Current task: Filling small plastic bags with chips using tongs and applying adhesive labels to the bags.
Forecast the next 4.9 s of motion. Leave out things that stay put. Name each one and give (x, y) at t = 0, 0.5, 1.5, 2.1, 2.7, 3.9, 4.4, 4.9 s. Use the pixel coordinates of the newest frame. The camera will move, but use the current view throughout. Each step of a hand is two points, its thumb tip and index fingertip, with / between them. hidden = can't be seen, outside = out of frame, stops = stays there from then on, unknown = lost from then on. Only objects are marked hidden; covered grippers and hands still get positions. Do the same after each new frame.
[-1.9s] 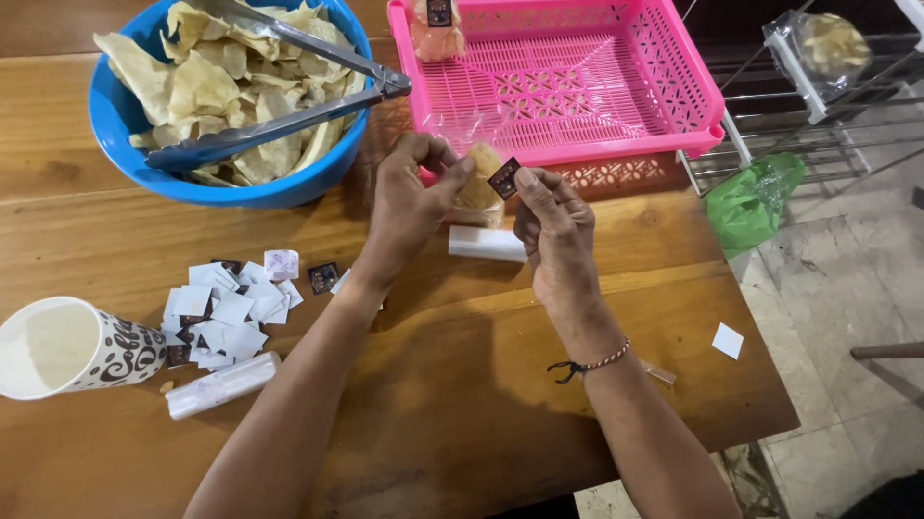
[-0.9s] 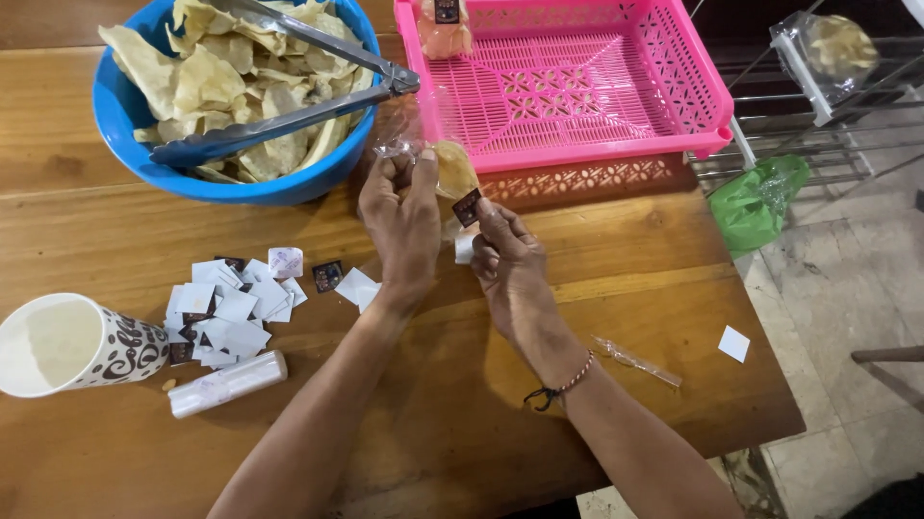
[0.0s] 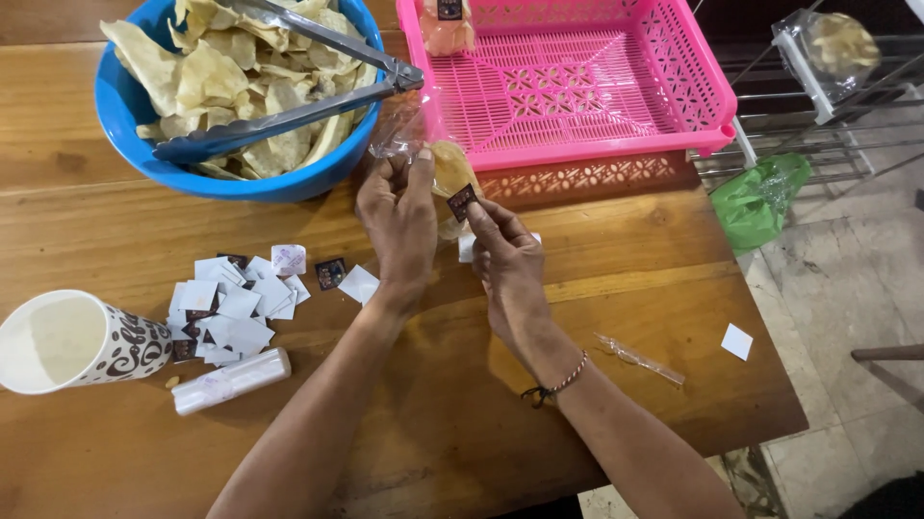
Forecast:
small clear bag of yellow chips: (448, 177) (456, 181) (465, 187) (472, 183) (464, 188) (467, 190) (459, 210) (481, 221)
small black adhesive label: (463, 202) (465, 210) (470, 220) (476, 217) (465, 220) (471, 221) (463, 226) (477, 254)
left hand: (428, 154)/(428, 185) (433, 154)/(430, 183) (438, 161)/(433, 186) (458, 162)/(448, 186) (452, 159)/(440, 184) (452, 160)/(438, 184) (471, 164)/(456, 159) (504, 190)/(488, 174)
right hand: (470, 208)/(471, 203) (451, 221)/(472, 209) (464, 225)/(507, 184) (463, 217)/(495, 190) (477, 227)/(487, 194) (472, 236)/(484, 199) (465, 238)/(476, 215) (517, 169)/(504, 171)

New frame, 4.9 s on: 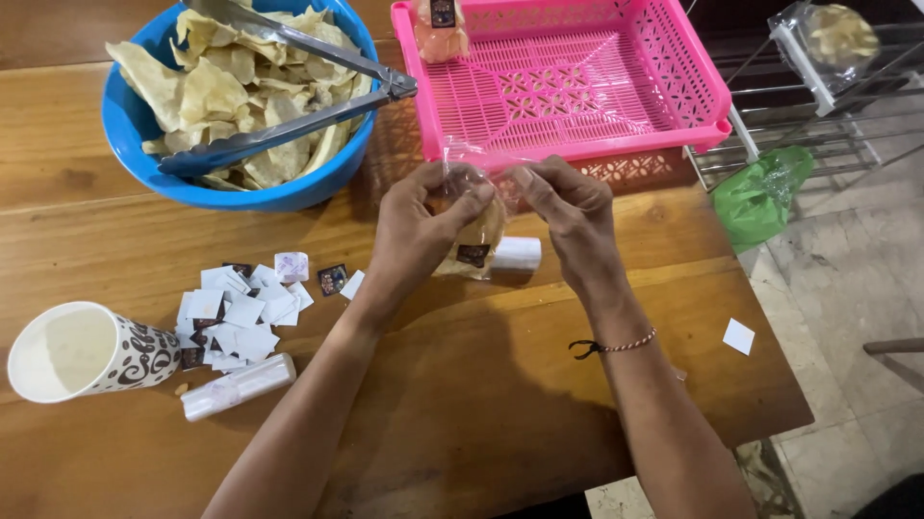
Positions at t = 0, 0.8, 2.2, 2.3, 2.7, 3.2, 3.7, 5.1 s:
small clear bag of yellow chips: (476, 221) (462, 217) (444, 226) (446, 223) (450, 229) (445, 232) (433, 237) (438, 242)
small black adhesive label: (474, 254) (470, 255) (436, 264) (442, 261) (437, 265) (438, 268) (425, 270) (434, 272)
left hand: (498, 190)/(483, 175) (452, 182)/(456, 168) (439, 170)/(455, 173) (431, 168)/(450, 173) (444, 176)/(458, 184) (434, 170)/(450, 185) (428, 166)/(450, 188) (437, 209)/(424, 214)
right hand: (509, 169)/(498, 171) (499, 145)/(485, 139) (463, 181)/(462, 166) (471, 179)/(471, 173) (489, 173)/(492, 125) (511, 163)/(511, 133) (455, 198)/(456, 170) (459, 212)/(485, 219)

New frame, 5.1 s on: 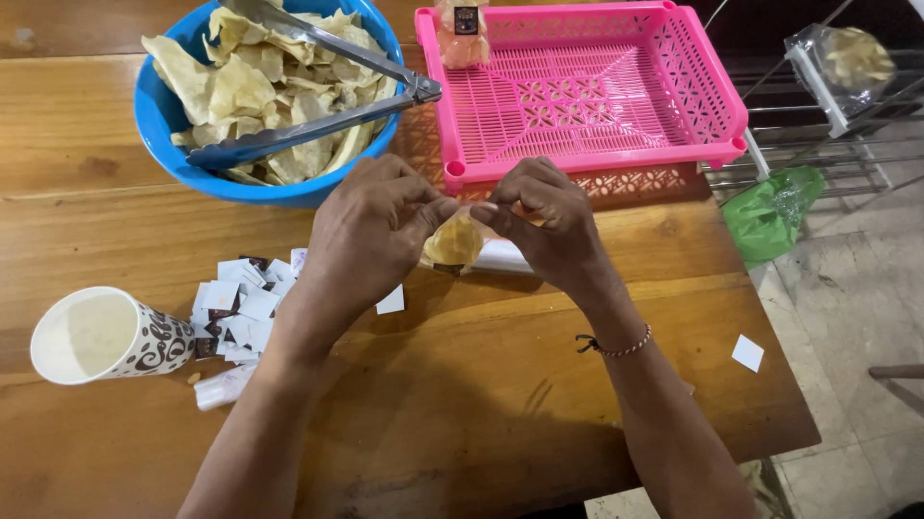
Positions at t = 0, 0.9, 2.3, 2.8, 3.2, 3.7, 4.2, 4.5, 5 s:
small clear bag of yellow chips: (453, 239) (451, 241) (445, 243) (449, 240) (449, 243) (460, 267) (453, 265) (446, 263) (454, 267)
small black adhesive label: (448, 268) (451, 270) (452, 268) (450, 264) (452, 268) (466, 289) (459, 282) (451, 277) (462, 283)
left hand: (454, 206)/(441, 212) (455, 214)/(456, 207) (442, 209)/(449, 198) (440, 211)/(439, 203) (441, 215)/(445, 206) (439, 228)/(450, 223) (434, 227)/(439, 228) (435, 220)/(434, 225) (431, 229)/(423, 238)
right hand: (475, 211)/(499, 219) (479, 210)/(485, 207) (469, 218)/(466, 208) (476, 213)/(477, 205) (476, 215)/(476, 213) (482, 209)/(485, 230) (487, 211)/(477, 194) (470, 234)/(464, 204) (479, 235)/(478, 229)

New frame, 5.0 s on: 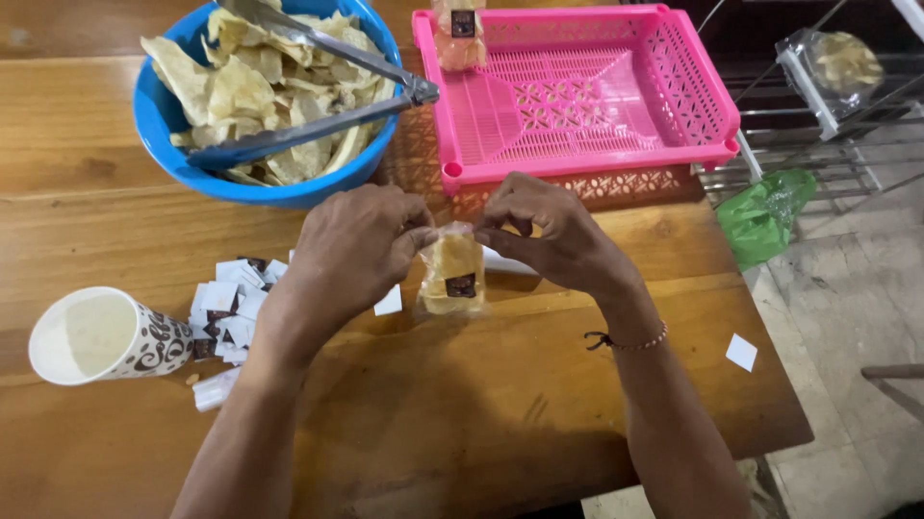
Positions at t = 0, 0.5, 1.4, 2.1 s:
small clear bag of yellow chips: (453, 270) (484, 238) (473, 289) (497, 47)
small black adhesive label: (461, 285) (480, 260) (482, 305) (499, 66)
left hand: (431, 231)/(423, 240) (486, 205)/(472, 207) (470, 249)/(479, 241) (416, 441)/(415, 412)
right hand: (477, 237)/(477, 232) (505, 225)/(503, 195) (489, 255)/(493, 252) (514, 2)/(526, 11)

